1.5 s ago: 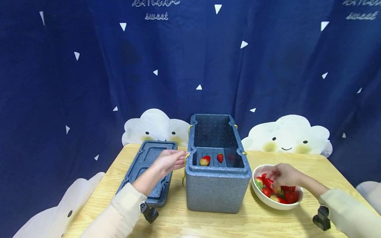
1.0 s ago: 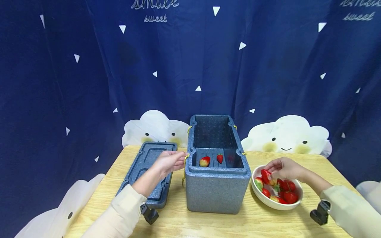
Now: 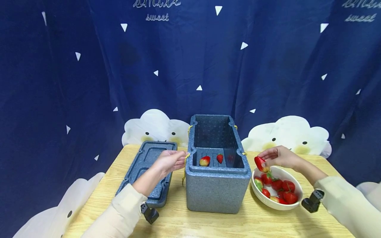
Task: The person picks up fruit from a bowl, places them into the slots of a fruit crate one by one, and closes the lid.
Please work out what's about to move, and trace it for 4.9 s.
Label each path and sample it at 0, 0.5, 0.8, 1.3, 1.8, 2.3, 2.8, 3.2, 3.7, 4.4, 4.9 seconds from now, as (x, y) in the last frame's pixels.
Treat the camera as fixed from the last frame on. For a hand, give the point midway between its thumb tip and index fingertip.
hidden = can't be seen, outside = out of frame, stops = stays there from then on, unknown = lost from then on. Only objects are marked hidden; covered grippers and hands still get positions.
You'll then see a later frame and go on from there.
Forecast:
large red and yellow strawberry with green leaves: (262, 165) (259, 156) (257, 151) (256, 143) (256, 139) (252, 135) (244, 128) (234, 126) (224, 123) (215, 116) (210, 116)
right hand: (263, 162) (260, 153) (258, 148) (256, 141) (255, 136) (251, 131) (242, 125) (233, 122) (222, 119) (213, 113) (210, 112)

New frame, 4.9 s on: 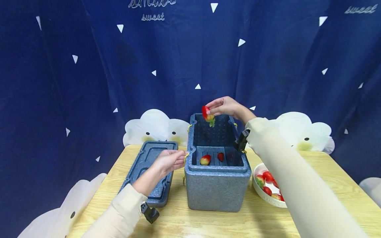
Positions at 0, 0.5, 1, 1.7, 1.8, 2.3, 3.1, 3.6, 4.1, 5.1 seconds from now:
large red and yellow strawberry with green leaves: (208, 114) (211, 127) (209, 148) stops
right hand: (209, 111) (210, 123) (211, 118) (239, 131) (244, 137) (264, 160) (269, 176) (268, 181) (267, 181) (269, 172)

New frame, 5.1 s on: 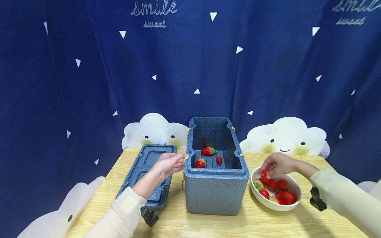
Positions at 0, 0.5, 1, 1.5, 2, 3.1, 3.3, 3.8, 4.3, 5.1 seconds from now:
small red strawberry with thin stem: (266, 176) (267, 171) (264, 163) (263, 156) (260, 150) (246, 137) (242, 133) (232, 126) (225, 120) (211, 114)
right hand: (266, 175) (266, 170) (264, 162) (263, 154) (260, 148) (247, 135) (244, 131) (234, 123) (226, 116) (213, 111)

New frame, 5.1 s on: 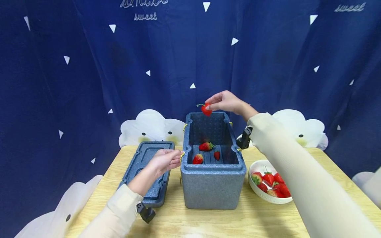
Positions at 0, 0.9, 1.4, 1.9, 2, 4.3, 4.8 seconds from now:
small red strawberry with thin stem: (207, 109) (207, 122) (195, 147) stops
right hand: (208, 106) (206, 121) (207, 117) (230, 120) (236, 125) (267, 182) (267, 181)

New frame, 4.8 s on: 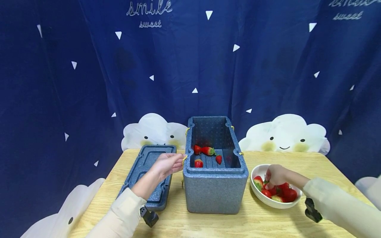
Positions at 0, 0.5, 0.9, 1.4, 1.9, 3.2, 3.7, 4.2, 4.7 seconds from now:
round red strawberry with green cap and stem: (269, 185) (266, 178) (264, 169) (260, 159) (258, 150) (243, 126) (231, 121) (218, 113) (209, 112)
right hand: (269, 185) (267, 176) (264, 167) (261, 158) (258, 148) (243, 124) (231, 119) (220, 111) (211, 109)

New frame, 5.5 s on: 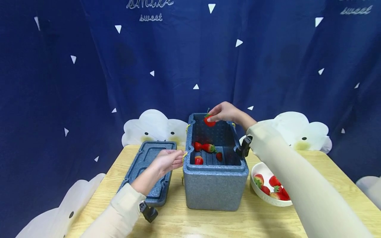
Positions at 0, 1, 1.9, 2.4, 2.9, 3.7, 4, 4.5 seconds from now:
round red strawberry with green cap and stem: (210, 120) (210, 162) (210, 162) hidden hidden hidden hidden hidden
red and yellow strawberry with leafy top: (258, 180) (258, 180) (258, 180) (258, 180) (261, 181) (264, 181) (264, 180) (268, 175)
right hand: (210, 119) (216, 124) (253, 154) (259, 176) (261, 182) (266, 182) (267, 181) (267, 174)

